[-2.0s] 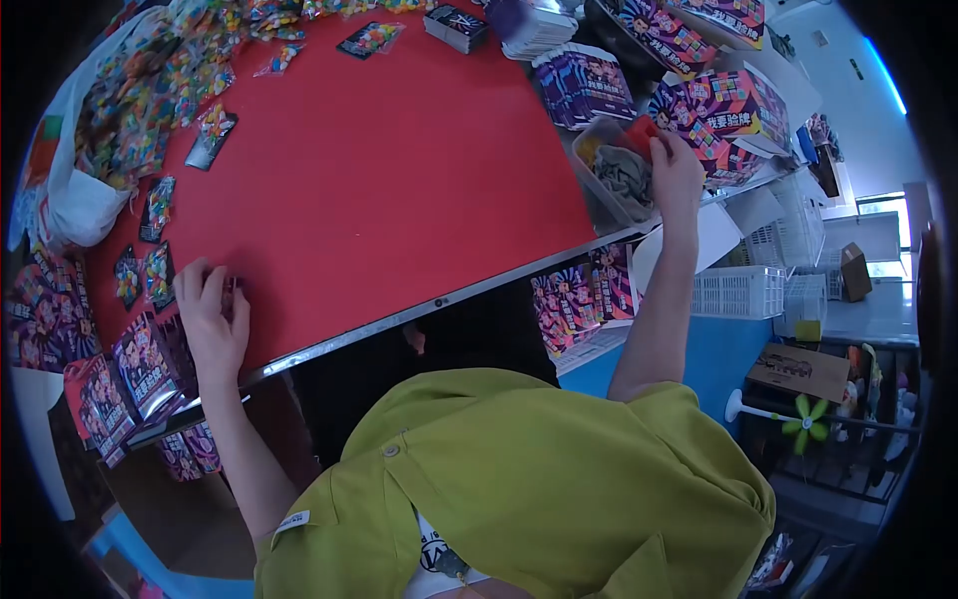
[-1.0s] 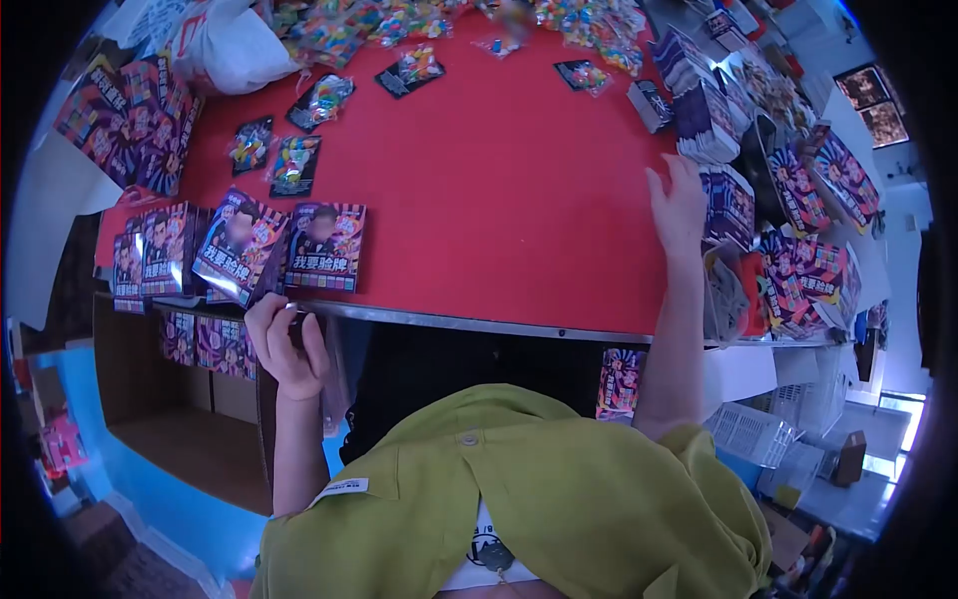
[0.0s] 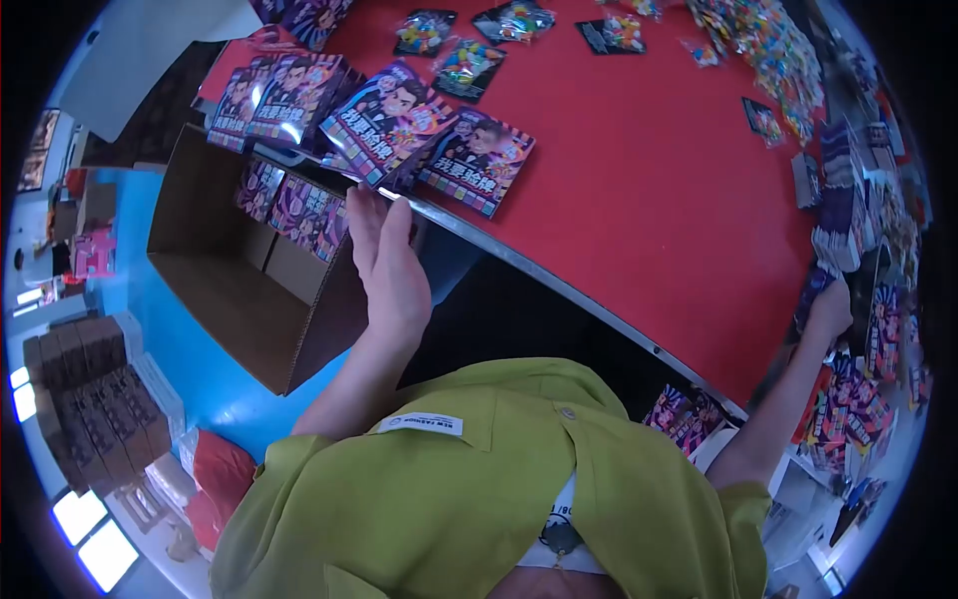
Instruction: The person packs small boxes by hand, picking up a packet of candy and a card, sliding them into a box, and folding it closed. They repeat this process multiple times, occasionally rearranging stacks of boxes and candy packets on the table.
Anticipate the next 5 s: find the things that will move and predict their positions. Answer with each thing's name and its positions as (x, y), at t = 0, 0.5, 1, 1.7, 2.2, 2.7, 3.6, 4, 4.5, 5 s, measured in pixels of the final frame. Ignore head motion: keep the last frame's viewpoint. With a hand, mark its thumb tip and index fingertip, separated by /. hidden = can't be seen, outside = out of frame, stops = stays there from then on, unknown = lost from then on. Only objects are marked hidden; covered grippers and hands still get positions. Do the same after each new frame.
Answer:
purple printed small box: (820, 288) (871, 283) (641, 250) (645, 269) (640, 281) (621, 306) (661, 276) (663, 278) (683, 239) (598, 59)
left hand: (391, 204)/(377, 171) (409, 218)/(368, 192) (663, 284)/(671, 206) (669, 270)/(663, 247) (656, 242)/(645, 219) (643, 241)/(653, 217) (657, 289)/(679, 268) (664, 286)/(678, 272) (665, 244)/(638, 204) (618, 48)/(613, 39)
right hand: (833, 283)/(833, 287) (872, 302)/(872, 311) (650, 275)/(657, 231) (696, 254)/(685, 241) (708, 287)/(705, 264) (651, 328)/(655, 304) (682, 297)/(692, 279) (683, 305)/(691, 284) (714, 283)/(731, 264) (631, 21)/(646, 20)

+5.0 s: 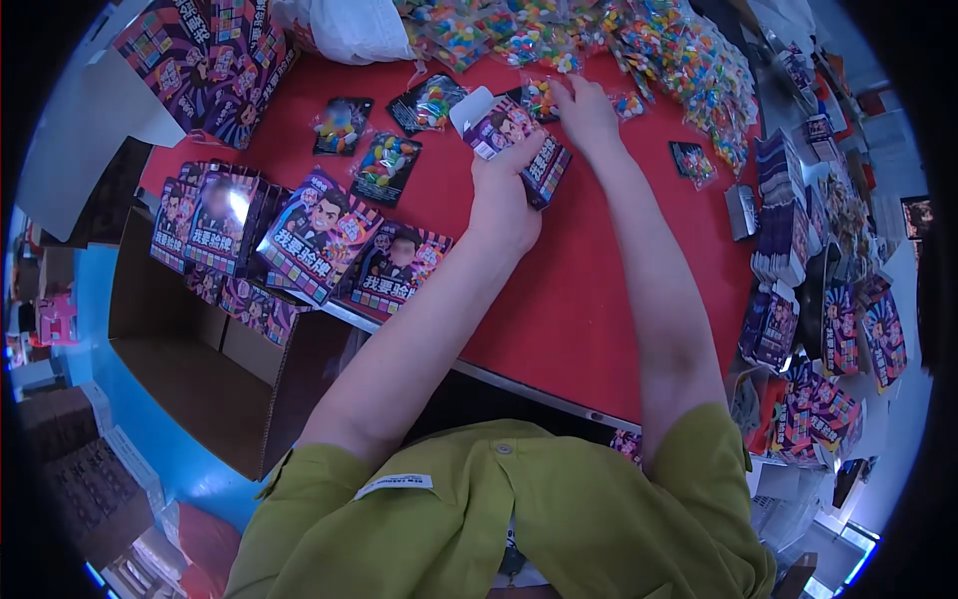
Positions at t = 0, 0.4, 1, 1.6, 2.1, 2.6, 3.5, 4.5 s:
purple printed small box: (513, 142) (510, 129) (514, 135) (595, 338) (603, 333) (610, 362) (602, 380) (458, 299)
candy packet with black card: (539, 100) (536, 96) (540, 89) (649, 259) hidden hidden hidden hidden
purple printed small box: (317, 235) (317, 235) (317, 235) (317, 235) (317, 235) (317, 235) (317, 235) (300, 252)
left hand: (532, 133)/(528, 121) (531, 117)/(531, 105) (526, 123)/(526, 109) (609, 340)/(623, 312) (599, 368)/(622, 313) (595, 348)/(623, 334) (591, 372)/(596, 367) (385, 249)/(375, 205)
right hand: (550, 86)/(567, 79) (538, 100)/(563, 102) (539, 100)/(555, 96) (660, 251)/(659, 229) (610, 336)/(609, 316) (633, 364)/(646, 318) (617, 376)/(620, 365) (512, 264)/(500, 250)

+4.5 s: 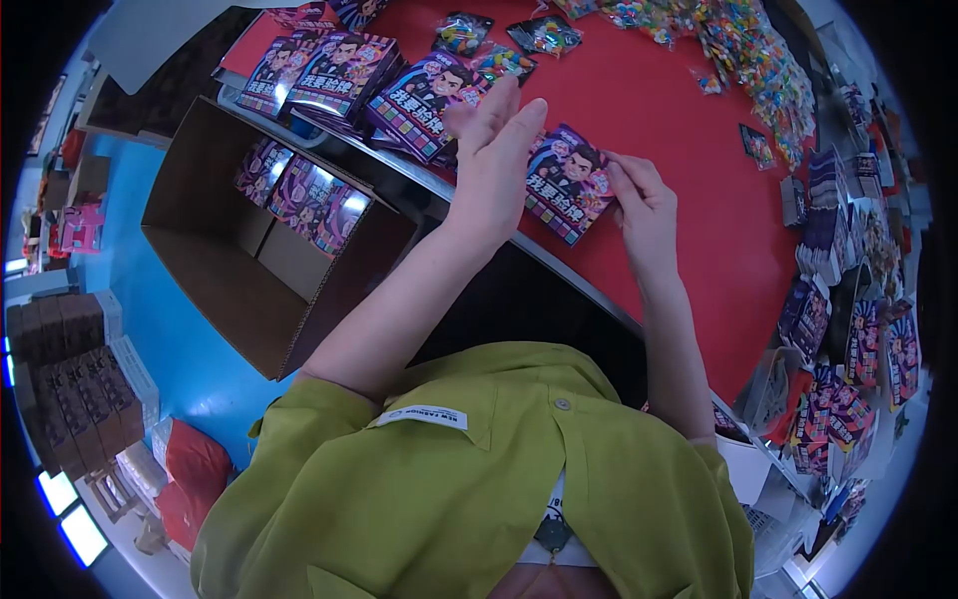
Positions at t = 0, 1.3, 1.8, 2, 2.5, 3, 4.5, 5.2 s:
purple printed small box: (567, 183) (506, 149) stops
purple printed small box: hidden (814, 324) (809, 316) (812, 316) (705, 259) (685, 287) (719, 279) (719, 283)
left hand: (533, 102)/(513, 80) (680, 222)/(705, 179) (691, 251)/(716, 220) (710, 294)/(732, 248) (711, 239)/(721, 243) (683, 270)/(692, 255) (717, 268)/(737, 252) (714, 272)/(721, 259)
right hand: (618, 164)/(606, 154) (799, 350)/(808, 358) (799, 313)/(816, 320) (806, 314)/(812, 317) (729, 289)/(750, 252) (738, 269)/(752, 257) (727, 298)/(741, 276) (731, 293)/(736, 280)

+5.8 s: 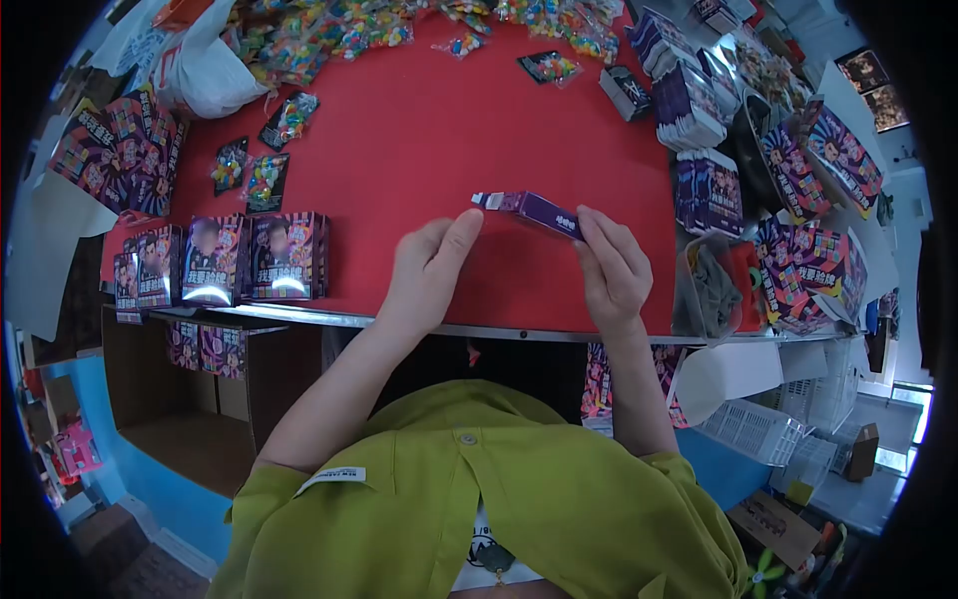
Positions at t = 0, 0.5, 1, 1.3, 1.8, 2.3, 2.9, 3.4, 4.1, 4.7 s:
purple printed small box: (536, 214) (448, 201) (446, 194) (481, 220) (485, 221) (482, 237) (483, 253) (502, 258) (496, 269) (496, 259)
candy packet with black card: (549, 67) (543, 67) (542, 64) (545, 100) (483, 171) (479, 217) (473, 270) hidden hidden hidden
left hand: (468, 217)/(461, 203) (459, 188)/(471, 161) (452, 180)/(457, 159) (479, 196)/(501, 199) (488, 228)/(499, 194) (473, 275)/(484, 219) (444, 250)/(470, 238) (453, 259)/(470, 246) (457, 299)/(458, 277) (468, 262)/(467, 250)
right hand: (568, 242)/(578, 218) (545, 64)/(569, 53) (534, 63)/(555, 51) (537, 84)/(550, 73) (488, 175)/(489, 152) (488, 246)/(486, 229) (461, 273)/(455, 250) (514, 272)/(512, 223) (516, 273)/(505, 251) (514, 262)/(508, 243)

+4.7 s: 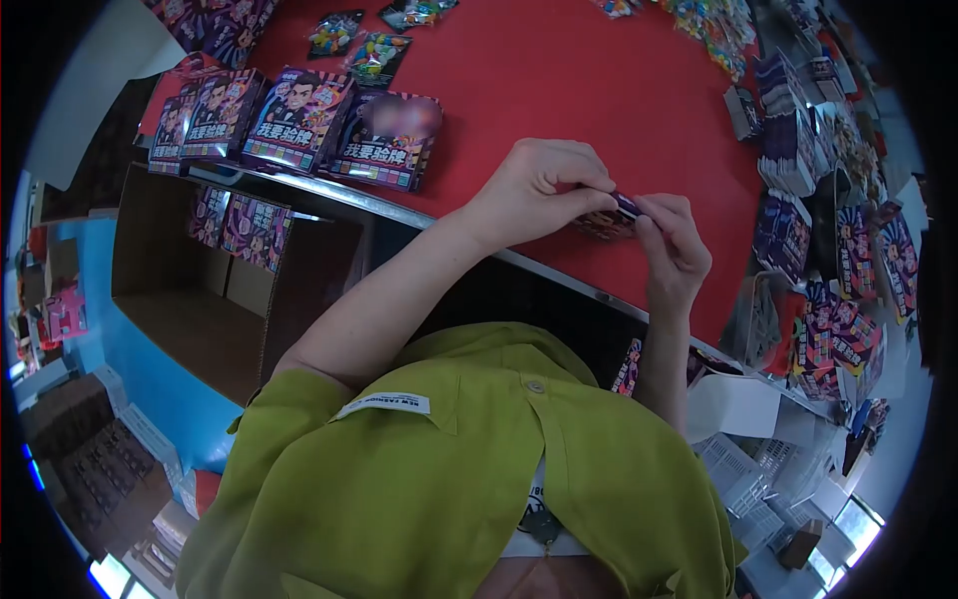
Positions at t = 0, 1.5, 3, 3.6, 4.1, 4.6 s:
purple printed small box: (614, 216) (397, 124) (380, 128) stops
purple printed small box: (784, 237) (784, 221) (605, 237) (585, 264) (635, 244) (634, 231)
left hand: (607, 208)/(609, 196) (432, 117)/(439, 65) (614, 222)/(606, 197) (584, 209)/(589, 187) (603, 216)/(608, 205) (604, 218)/(624, 208)
right hand: (640, 225)/(643, 205) (797, 225)/(807, 231) (657, 208)/(656, 187) (635, 235)/(637, 209) (645, 269)/(656, 239) (654, 248)/(634, 209)

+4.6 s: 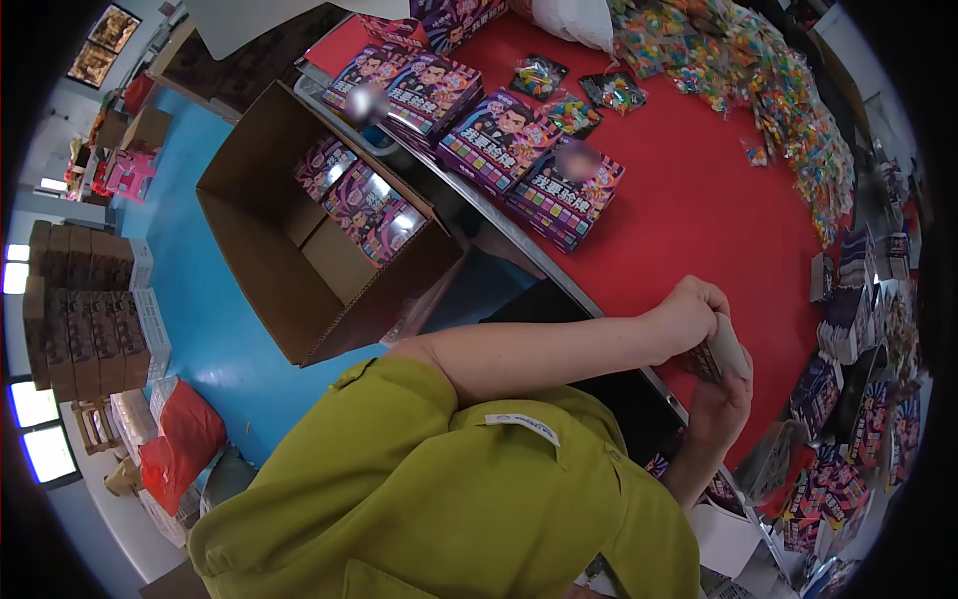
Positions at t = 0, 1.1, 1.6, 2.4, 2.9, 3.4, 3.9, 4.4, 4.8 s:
purple printed small box: (718, 352) (710, 357) (586, 303) (335, 135) (339, 163) (647, 300) (705, 318) (714, 326) (722, 335)
candy packet with black card: (537, 78) (537, 78) (537, 78) (537, 81) (564, 38) (703, 230) hidden hidden hidden
left hand: (702, 334)/(720, 332) (693, 351)/(712, 348) (586, 297)/(642, 280) (327, 119)/(345, 109) (330, 183)/(372, 113) (650, 328)/(684, 285) (689, 348)/(712, 324) (714, 309)/(729, 315) (715, 317)/(725, 323)
right hand: (730, 370)/(725, 335) (705, 376)/(718, 360) (626, 379)/(629, 376) (528, 89)/(553, 60) (552, 43)/(568, 25) (695, 246)/(706, 212) (730, 330)/(725, 310) (724, 332)/(724, 317) (741, 349)/(758, 315)

